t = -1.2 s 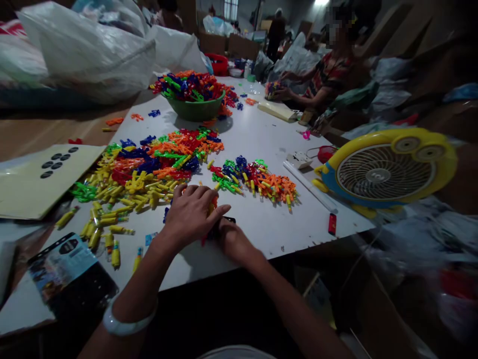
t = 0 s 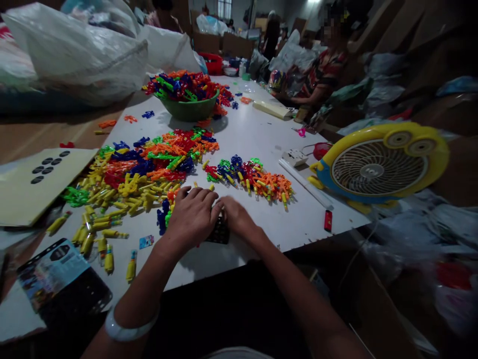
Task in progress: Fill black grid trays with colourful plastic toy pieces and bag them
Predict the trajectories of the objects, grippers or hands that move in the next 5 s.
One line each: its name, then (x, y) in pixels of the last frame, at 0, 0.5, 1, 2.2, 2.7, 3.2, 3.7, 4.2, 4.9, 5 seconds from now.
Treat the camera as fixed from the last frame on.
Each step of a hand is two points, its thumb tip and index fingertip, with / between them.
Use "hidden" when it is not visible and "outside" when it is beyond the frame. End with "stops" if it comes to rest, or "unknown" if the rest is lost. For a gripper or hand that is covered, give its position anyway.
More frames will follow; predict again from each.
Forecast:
blue plastic toy piece: hidden (230, 189) (219, 194) hidden hidden hidden hidden hidden hidden hidden
blue plastic toy piece: hidden hidden (219, 177) (222, 182) (221, 220) hidden hidden hidden hidden hidden
red plastic toy piece: hidden hidden hidden hidden hidden (246, 174) (235, 199) (230, 209) hidden hidden
right hand: (218, 207)/(213, 207) (237, 201)/(235, 197) (220, 217)/(216, 208) (231, 187)/(230, 185) (211, 236)/(215, 233) (242, 192)/(240, 189) (227, 213)/(230, 205) (221, 221)/(224, 214) (216, 223)/(214, 222) (232, 206)/(227, 204)

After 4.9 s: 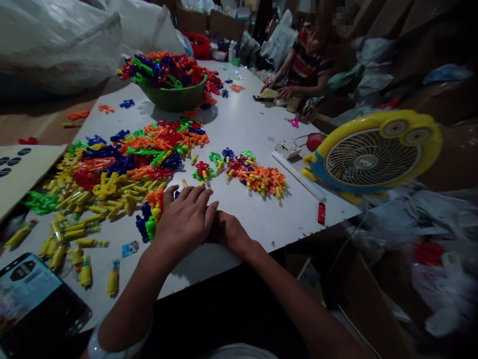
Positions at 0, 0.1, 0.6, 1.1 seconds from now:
orange plastic toy piece: hidden hidden (256, 175) (228, 201)
right hand: (209, 224)/(206, 223) (225, 205)/(219, 202) (255, 187)/(252, 181) (216, 219)/(216, 213)

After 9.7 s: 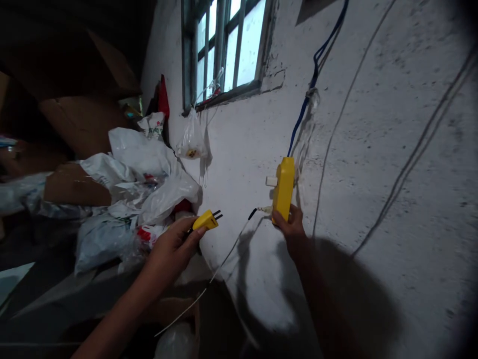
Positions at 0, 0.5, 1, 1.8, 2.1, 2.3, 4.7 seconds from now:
yellow electric plug: (205, 221) (213, 210) (209, 203) (169, 198) (157, 191) (150, 190) (152, 197)
yellow power strip: (283, 191) (247, 189) (233, 186) (209, 177) (203, 165) (204, 170) (197, 165)
left hand: (206, 228)/(206, 222) (212, 208)/(211, 219) (207, 199)/(199, 215) (171, 188)/(151, 212) (164, 182)/(142, 204) (161, 177)/(132, 195) (153, 180)/(138, 208)
right hand: (275, 209)/(283, 205) (256, 198)/(241, 190) (235, 195)/(224, 191) (221, 174)/(199, 175) (206, 169)/(193, 166) (200, 174)/(187, 167) (198, 169)/(183, 161)

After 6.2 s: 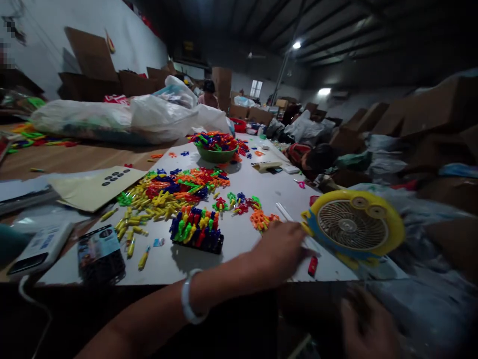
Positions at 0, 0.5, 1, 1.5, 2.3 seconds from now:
red plastic toy piece: (220, 204) (220, 204) (221, 225) (215, 230) (215, 230)
left hand: (317, 259)/(306, 243) (212, 228)/(212, 215) (198, 228)/(197, 212) (200, 223)/(198, 214) (200, 222)/(201, 216)
right hand: (320, 286)/(323, 273) (222, 212)/(222, 213) (226, 232)/(228, 232) (207, 242)/(212, 236) (201, 240)/(210, 239)

